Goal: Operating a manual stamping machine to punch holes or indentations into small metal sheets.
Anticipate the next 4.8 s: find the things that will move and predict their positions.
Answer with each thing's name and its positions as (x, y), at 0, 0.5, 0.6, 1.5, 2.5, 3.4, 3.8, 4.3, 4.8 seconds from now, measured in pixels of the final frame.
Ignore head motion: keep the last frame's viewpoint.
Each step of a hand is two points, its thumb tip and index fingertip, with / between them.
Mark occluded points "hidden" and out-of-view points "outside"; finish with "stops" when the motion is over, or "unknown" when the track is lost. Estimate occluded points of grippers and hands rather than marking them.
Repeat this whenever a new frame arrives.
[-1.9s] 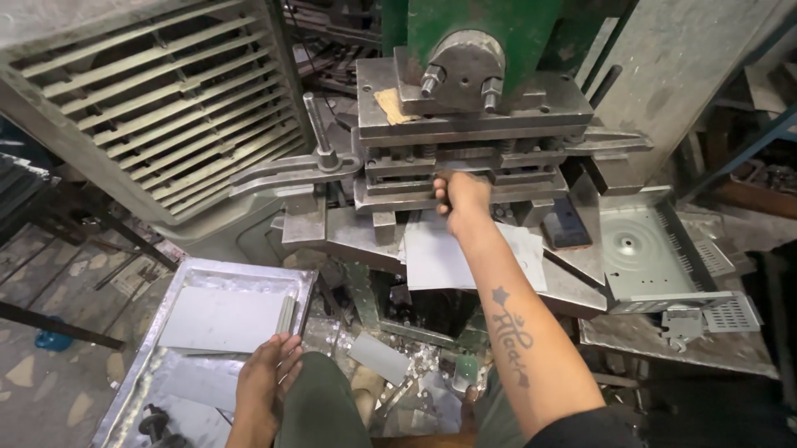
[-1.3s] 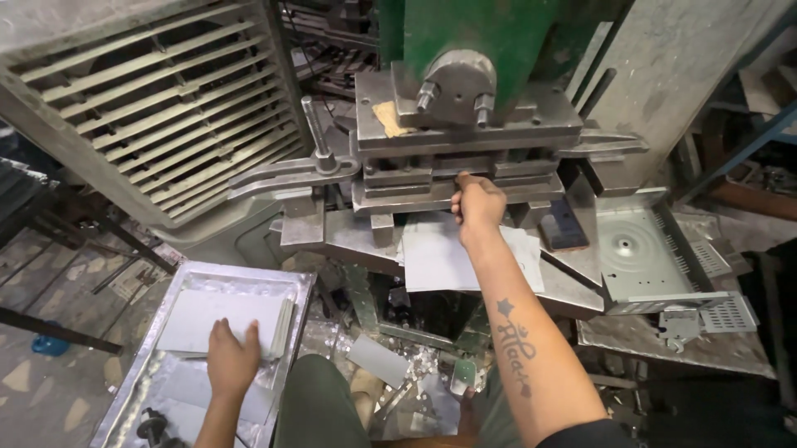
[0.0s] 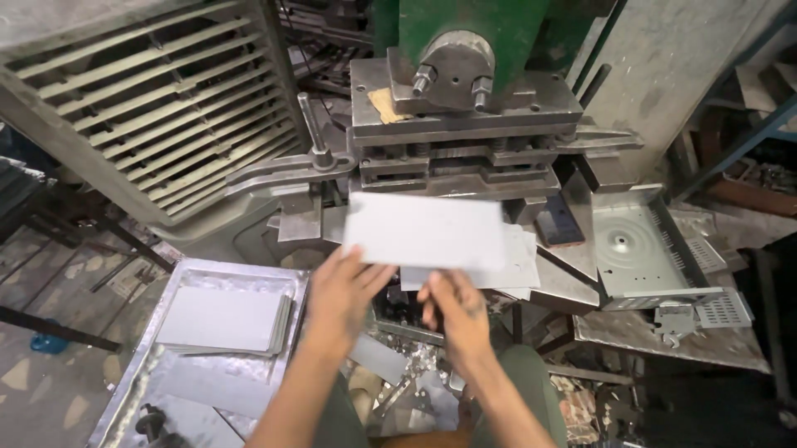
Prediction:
grey rectangular metal sheet: (425, 231) (462, 167) (459, 165) (459, 166) (464, 255) stops
grey rectangular metal sheet: (219, 319) (219, 319) (219, 319) (229, 324) (228, 291) (463, 165) (465, 163) (458, 165) (452, 165)
left hand: (357, 253)/(366, 239) (352, 245)/(363, 245) (328, 263)/(335, 261) (280, 358)/(254, 337) (160, 296)/(174, 297) (324, 286)/(333, 280) (258, 292)/(244, 295) (272, 361)/(261, 333) (247, 359)/(236, 334)
right hand: (434, 280)/(426, 266) (440, 176)/(438, 176) (440, 176)/(439, 175) (468, 169)/(457, 177) (455, 314)/(445, 330) (440, 171)/(435, 174) (463, 170)/(455, 172) (458, 169)/(450, 173) (452, 200)/(445, 195)

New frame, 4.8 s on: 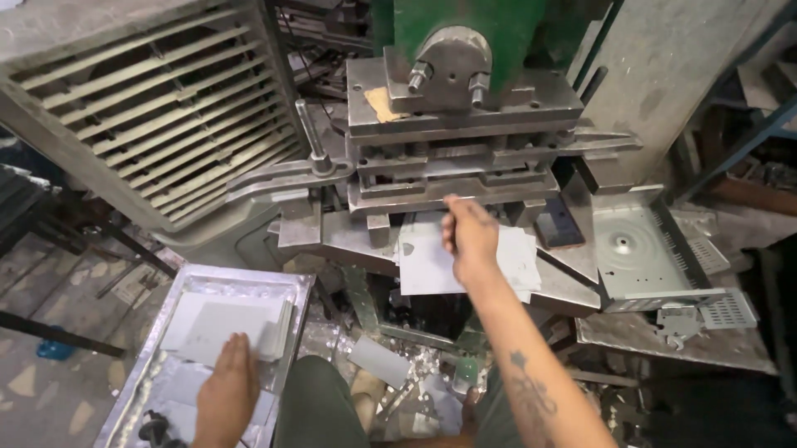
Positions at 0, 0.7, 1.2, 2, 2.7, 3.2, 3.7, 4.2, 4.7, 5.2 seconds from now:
grey rectangular metal sheet: (453, 168) (460, 167) (472, 253) (474, 249) (474, 249) (474, 249) (474, 249) hidden hidden hidden
grey rectangular metal sheet: (224, 332) (241, 333) (260, 331) (461, 194) (455, 164) (460, 165) (464, 167) (475, 236) (466, 256) (466, 256)
grey rectangular metal sheet: hidden hidden hidden (226, 320) (226, 320) (226, 320) (232, 325) (226, 326) (356, 252) (445, 179)
left hand: (251, 362)/(240, 338) (160, 370)/(181, 359) (184, 369)/(196, 362) (392, 196)/(397, 200) (294, 300)/(302, 293) (287, 358)/(252, 334) (279, 376)/(257, 342) (267, 377)/(252, 344) (270, 271)/(282, 272) (374, 204)/(390, 210)
right hand: (453, 203)/(446, 198) (459, 169)/(450, 171) (468, 283)/(454, 299) (457, 223)/(450, 228) (459, 175)/(455, 176) (462, 174)/(454, 179) (464, 175)/(456, 175) (469, 271)/(467, 275) (427, 305)/(422, 292) (440, 186)/(437, 189)

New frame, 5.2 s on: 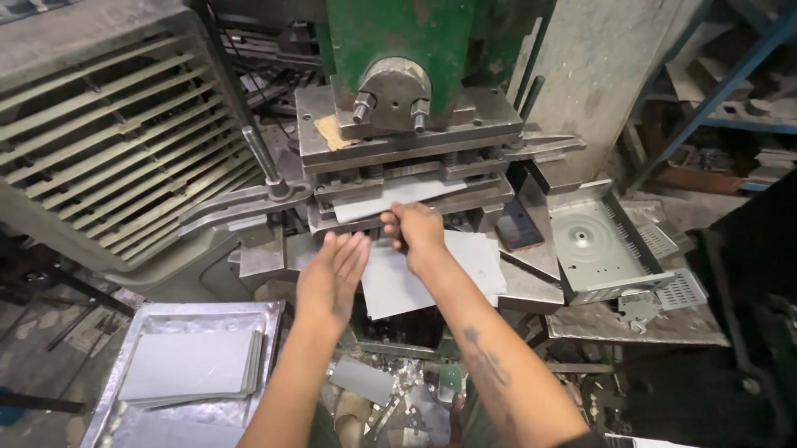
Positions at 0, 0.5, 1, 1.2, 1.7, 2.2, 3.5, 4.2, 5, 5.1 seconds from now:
grey rectangular metal sheet: (398, 198) (412, 185) (410, 185) (411, 184) (411, 187) (412, 187) (419, 284) stops
grey rectangular metal sheet: (187, 365) (187, 365) (185, 367) (189, 370) (148, 357) (192, 381) (260, 302) (412, 192) stops
left hand: (328, 230)/(347, 233) (225, 334)/(234, 325) (255, 392)/(224, 366) (242, 399)/(232, 369) (95, 363)/(84, 373) (151, 435)/(161, 444) (202, 375)/(208, 361) (315, 295)/(328, 290) (172, 433)/(181, 435) (175, 435)/(185, 437)
right hand: (396, 204)/(394, 207) (416, 187)/(410, 192) (412, 188)/(403, 195) (413, 188)/(407, 191) (413, 206)/(407, 201) (414, 191)/(406, 194) (430, 327)/(418, 349) (395, 200)/(396, 201) (421, 191)/(410, 200) (422, 190)/(412, 200)

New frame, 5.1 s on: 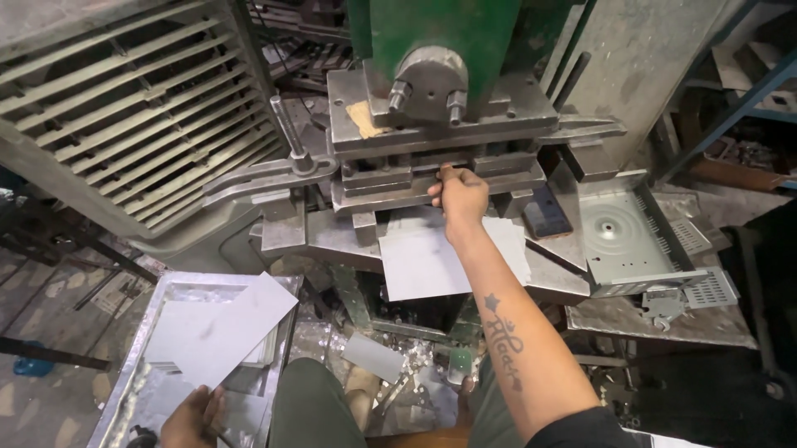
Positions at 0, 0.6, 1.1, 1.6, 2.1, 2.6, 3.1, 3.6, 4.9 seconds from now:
grey rectangular metal sheet: (438, 165) (445, 178) (438, 256) stops
grey rectangular metal sheet: (237, 331) (222, 319) (198, 295) (352, 223) (432, 180) (426, 163) (432, 163) (425, 160) (435, 161)
left hand: (197, 393)/(206, 395) (171, 377)/(174, 371) (142, 350)/(138, 351) (283, 267)/(288, 257) (368, 203)/(370, 197) (281, 246)/(290, 241) (281, 339)/(237, 317) (272, 347)/(239, 321) (277, 356)/(243, 322)
right hand: (449, 166)/(438, 176) (447, 192)/(445, 196) (455, 291)/(444, 310) (425, 288)/(414, 279) (434, 197)/(431, 202) (425, 170)/(423, 170) (444, 164)/(441, 166) (441, 160)/(434, 163) (444, 165)/(439, 171)

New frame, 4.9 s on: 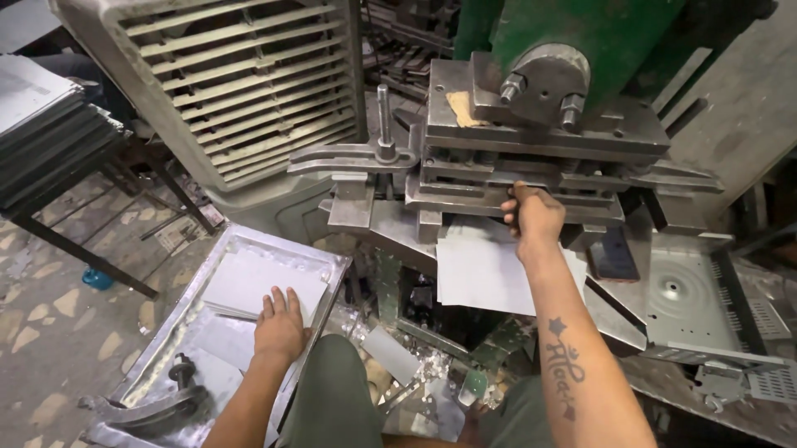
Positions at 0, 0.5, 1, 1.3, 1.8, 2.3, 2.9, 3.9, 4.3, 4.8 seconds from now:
grey rectangular metal sheet: (521, 180) (523, 179) (524, 177) (522, 171) (510, 274) (510, 274) (510, 274) (510, 274) hidden hidden
grey rectangular metal sheet: (261, 286) (261, 286) (261, 286) (266, 293) (336, 261) (518, 194) (527, 174) (532, 179) (543, 253) (531, 277)
grey rectangular metal sheet: hidden hidden hidden hidden hidden (261, 286) (261, 286) (265, 294) (264, 282) (505, 237)
left hand: (311, 331)/(288, 291) (310, 331)/(289, 292) (307, 330)/(290, 291) (295, 337)/(291, 308) (246, 262)/(255, 265) (429, 194)/(437, 201) (312, 297)/(323, 292) (307, 332)/(289, 312) (215, 273)/(210, 279) (423, 233)/(428, 226)
right hand: (521, 186)/(514, 191) (521, 184)/(514, 191) (525, 181)/(517, 187) (523, 177)/(516, 174) (507, 319)/(489, 347) (500, 204)/(494, 210) (519, 180)/(508, 185) (519, 186)/(512, 186) (518, 285)/(511, 289) (488, 282)/(480, 269)

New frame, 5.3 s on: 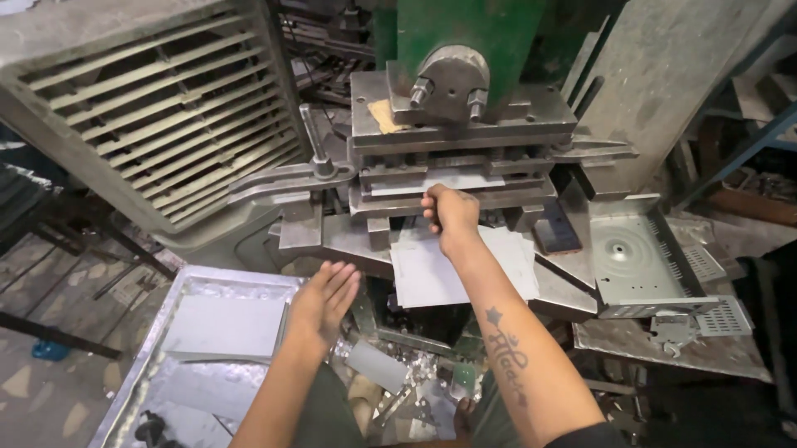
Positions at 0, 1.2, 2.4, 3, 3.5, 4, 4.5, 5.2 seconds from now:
grey rectangular metal sheet: (438, 182) (440, 187) (454, 178) (455, 181) (448, 183) (462, 183) (452, 184) (458, 278)
grey rectangular metal sheet: (224, 325) (224, 325) (224, 325) (224, 325) (224, 325) (237, 340) (227, 335) (221, 346)
left hand: (324, 262)/(339, 264) (323, 367)/(333, 361) (323, 368)/(334, 362) (322, 368)/(332, 361) (271, 322)/(282, 330) (281, 373)/(255, 340) (276, 381)/(253, 339) (285, 374)/(255, 350)
right hand: (430, 193)/(428, 194) (436, 192)/(430, 195) (455, 184)/(447, 185) (458, 182)/(448, 191) (455, 204)/(445, 203) (464, 185)/(457, 187) (455, 188)/(447, 185) (462, 312)/(451, 329)

